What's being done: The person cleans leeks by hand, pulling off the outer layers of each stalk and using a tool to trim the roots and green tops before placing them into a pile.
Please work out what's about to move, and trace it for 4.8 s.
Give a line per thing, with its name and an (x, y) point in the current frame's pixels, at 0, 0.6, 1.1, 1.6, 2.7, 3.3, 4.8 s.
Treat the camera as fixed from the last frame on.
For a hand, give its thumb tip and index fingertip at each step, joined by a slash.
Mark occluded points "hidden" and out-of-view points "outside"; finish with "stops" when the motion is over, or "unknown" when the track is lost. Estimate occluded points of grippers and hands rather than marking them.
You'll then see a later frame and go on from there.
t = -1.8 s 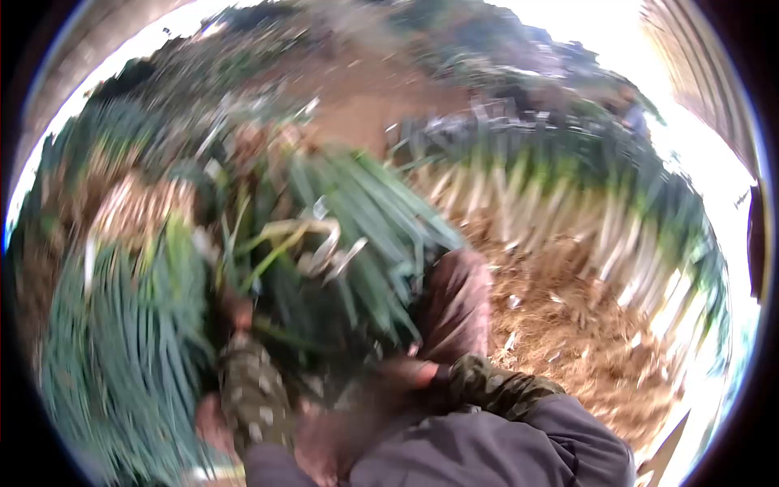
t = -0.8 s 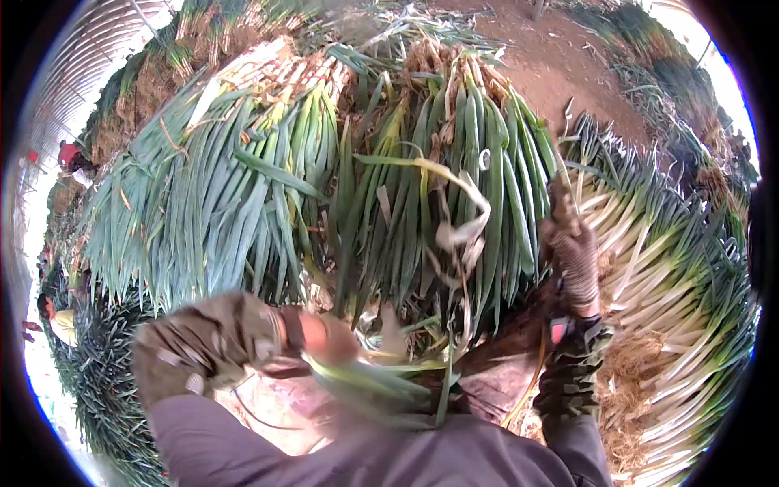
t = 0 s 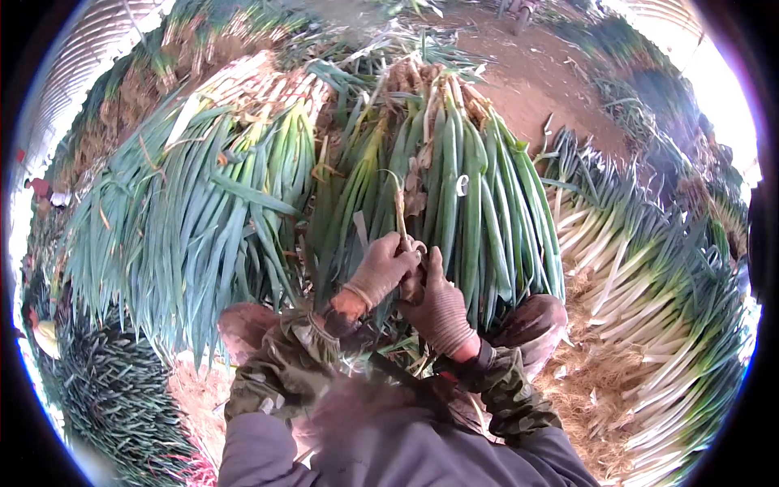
wrapped peeling tool with long nozzle: (408, 250) (402, 219) (399, 218) (365, 293) (354, 222) (350, 204) (345, 188)
leek with slender tan stalk: (369, 161) (371, 147) (356, 167) (339, 231) (332, 241) (329, 235) (325, 228)
left hand: (418, 252)/(416, 250) (371, 168)/(361, 157) (364, 187)/(345, 177) (352, 269)/(329, 253) (347, 272)/(337, 255) (344, 256)/(325, 239) (341, 261)/(331, 229)
right hand: (403, 300)/(439, 250) (402, 264)/(411, 233) (394, 264)/(411, 225) (377, 334)/(384, 293) (365, 248)/(368, 225) (355, 233)/(362, 211) (348, 206)/(359, 193)

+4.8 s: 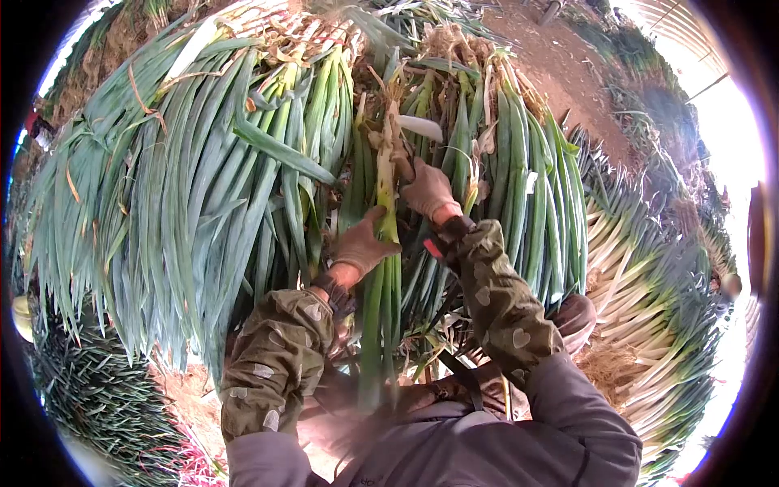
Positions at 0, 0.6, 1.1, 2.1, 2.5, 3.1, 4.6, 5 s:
wrapped peeling tool with long nozzle: (403, 161) (416, 231) (431, 244) (474, 208) (482, 211) (466, 225) (413, 160) (433, 226)
leek with slender tan stalk: (386, 209) (382, 209) (379, 211) (365, 191) (367, 209) stops
leek with long green leaves: hidden hidden hidden (452, 111) (429, 106) (429, 163) (397, 223) (393, 222)
left hand: (398, 249)/(383, 208) (390, 246)/(386, 227) (393, 225)/(370, 190) (351, 196)/(354, 180) (417, 123)/(407, 109) (416, 212)/(389, 183) (406, 277)/(383, 257) (404, 273)/(388, 253)
right hand: (406, 183)/(417, 169) (424, 267)/(427, 233) (446, 287)/(445, 248) (475, 253)/(484, 213) (484, 256)/(489, 217) (463, 276)/(487, 227) (412, 190)/(424, 174) (439, 265)/(447, 230)

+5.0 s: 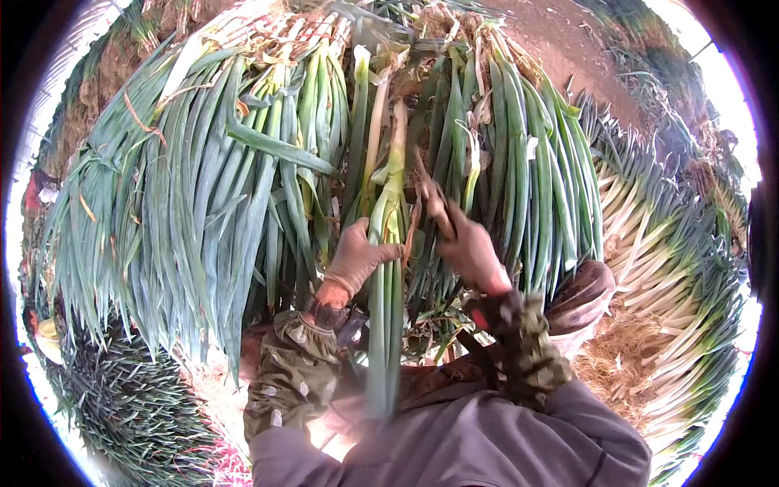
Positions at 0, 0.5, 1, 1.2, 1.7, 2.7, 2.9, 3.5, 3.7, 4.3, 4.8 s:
wrapped peeling tool with long nozzle: (433, 201) (443, 258) (443, 225) (431, 161) (499, 157) (517, 208) (507, 208) (536, 198) (538, 198) (490, 250) (479, 254)
leek with long green leaves: (389, 201) (409, 223) (411, 238) (393, 180) (341, 113) (347, 116) stops
leek with long green leaves: hidden hidden hidden hidden hidden (448, 103) (452, 105) (439, 98) (440, 108) (445, 200) (445, 192)
left hand: (406, 250)/(390, 232) (419, 267)/(399, 229) (415, 291)/(393, 241) (403, 249)/(371, 185) (420, 153)/(393, 130) (437, 224)/(422, 207) (425, 191)/(401, 161) (438, 107)/(431, 110) (463, 140)/(445, 132) (456, 226)/(438, 212) (454, 228)/(441, 214)
right hand: (443, 239)/(448, 204) (458, 297)/(463, 251) (453, 263)/(459, 214) (434, 203)/(449, 149) (502, 203)/(516, 159) (524, 260)/(530, 212) (517, 258)/(521, 209) (538, 246)/(531, 196) (537, 245)/(531, 196) (497, 302)/(511, 253) (490, 297)/(499, 250)

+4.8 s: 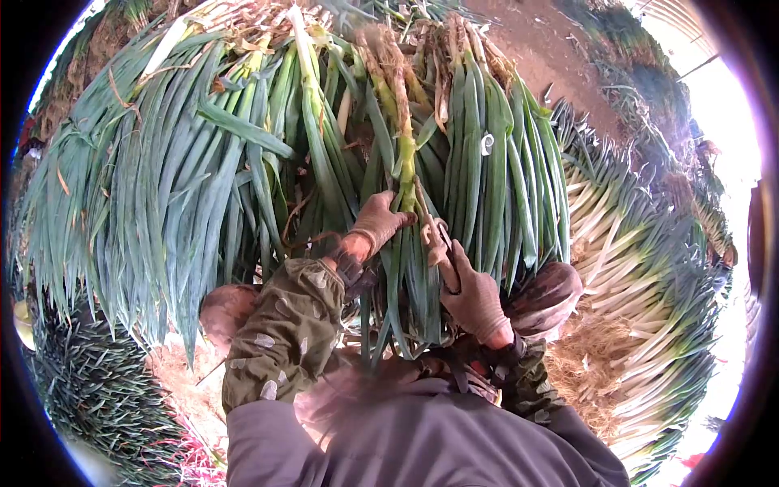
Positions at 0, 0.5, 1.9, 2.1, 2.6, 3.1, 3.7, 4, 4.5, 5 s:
wrapped peeling tool with long nozzle: (437, 243) (424, 181) (467, 156) (427, 160) (452, 235) (442, 150) (451, 174) (468, 178) (457, 201) (452, 262)
leek with long green leaves: (407, 183) (405, 180) (426, 203) (424, 202) (423, 194) (283, 57) (292, 142) stops
leek with long green leaves: (389, 112) (389, 112) (389, 112) (389, 112) (389, 112) (389, 112) (392, 103) (388, 101) (426, 159) (419, 201)
left hand: (414, 218)/(402, 204) (414, 213)/(407, 202) (429, 237)/(428, 219) (425, 232)/(423, 216) (427, 223)/(427, 202) (277, 73)/(280, 62) (416, 132)/(391, 115) (398, 119)/(385, 109) (440, 203)/(429, 182) (416, 202)/(411, 186)
right hand: (447, 287)/(458, 241) (437, 215)/(447, 177) (460, 193)/(473, 161) (433, 200)/(433, 156) (456, 280)/(462, 225) (443, 200)/(453, 148) (459, 221)/(458, 174) (470, 227)/(468, 179) (469, 248)/(462, 201) (460, 305)/(473, 261)

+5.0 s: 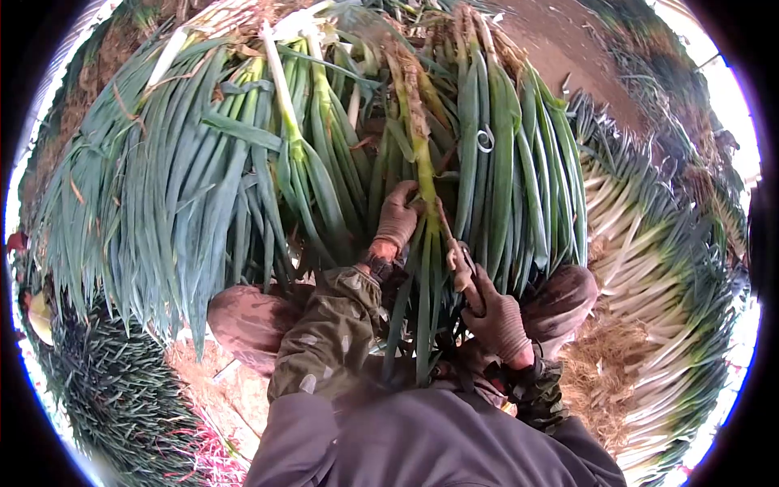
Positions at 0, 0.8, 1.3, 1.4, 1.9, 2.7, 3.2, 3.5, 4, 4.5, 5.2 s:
wrapped peeling tool with long nozzle: (459, 265) (442, 208) (430, 151) (429, 142) (432, 134) (460, 195) (461, 196) (475, 197) (456, 208) (438, 225) (422, 191)
leek with long green leaves: (428, 201) (426, 208) (424, 206) (424, 206) (425, 203) (382, 185) (317, 133) stops
leek with thick stalk: hidden hidden hidden hidden hidden (417, 109) (417, 109) (407, 112) (395, 137) (392, 169) (396, 170)
left hand: (424, 202)/(420, 186) (420, 200)/(418, 185) (416, 196)/(415, 182) (417, 197)/(416, 186) (419, 195)/(420, 185) (384, 189)/(372, 167) (412, 154)/(400, 146) (431, 136)/(409, 126) (414, 183)/(405, 159) (405, 205)/(414, 190) (399, 195)/(409, 188)
right hand: (466, 310)/(481, 265) (454, 243)/(463, 203) (437, 173)/(448, 145) (433, 155)/(445, 139) (435, 163)/(441, 133) (465, 248)/(475, 197) (468, 245)/(478, 196) (477, 245)/(487, 199) (463, 257)/(467, 203) (445, 273)/(455, 226) (436, 224)/(440, 183)

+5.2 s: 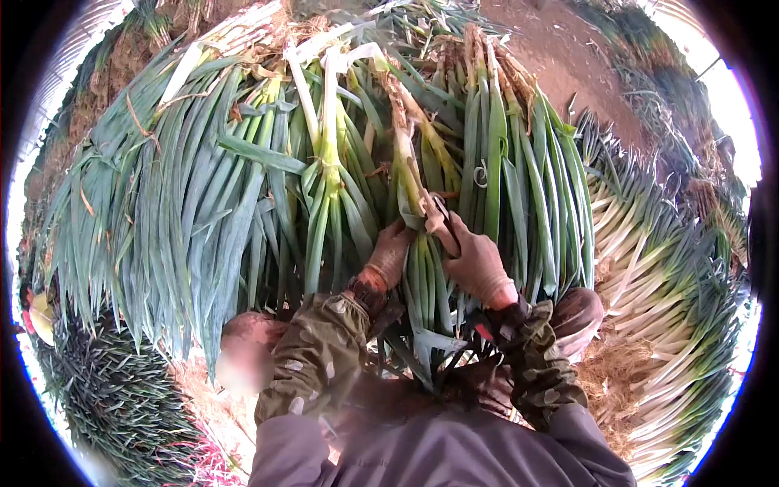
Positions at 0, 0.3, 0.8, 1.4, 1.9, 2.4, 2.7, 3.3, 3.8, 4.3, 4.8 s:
wrapped peeling tool with long nozzle: (437, 222) (427, 182) (415, 130) (477, 285) (495, 224) (496, 193) (447, 231) (449, 252) (436, 246) (430, 202) (415, 152)
leek with thick stalk: (413, 201) (412, 199) (411, 195) (431, 214) (484, 234) (481, 222) (444, 204) stops
leek with yellowish neck: (441, 152) (441, 152) (441, 152) (441, 152) (441, 152) (441, 152) (406, 178) (407, 184) stops
left hand: (414, 225)/(424, 218) (416, 227)/(423, 217) (422, 228)/(426, 219) (436, 238)/(440, 223) (483, 258)/(478, 245) (475, 250)/(467, 234) (409, 191)/(405, 185) (411, 182)/(406, 183) (400, 192)/(396, 193) (404, 192)/(398, 198) (411, 201)/(405, 200)
right hand: (451, 254)/(454, 214) (438, 206)/(444, 174) (420, 147)/(427, 132) (489, 330)/(493, 281) (499, 265)/(508, 218) (497, 237)/(509, 193) (459, 266)/(461, 227) (461, 296)/(469, 249) (449, 282)/(452, 241) (438, 232)/(443, 206) (424, 183)/(428, 158)

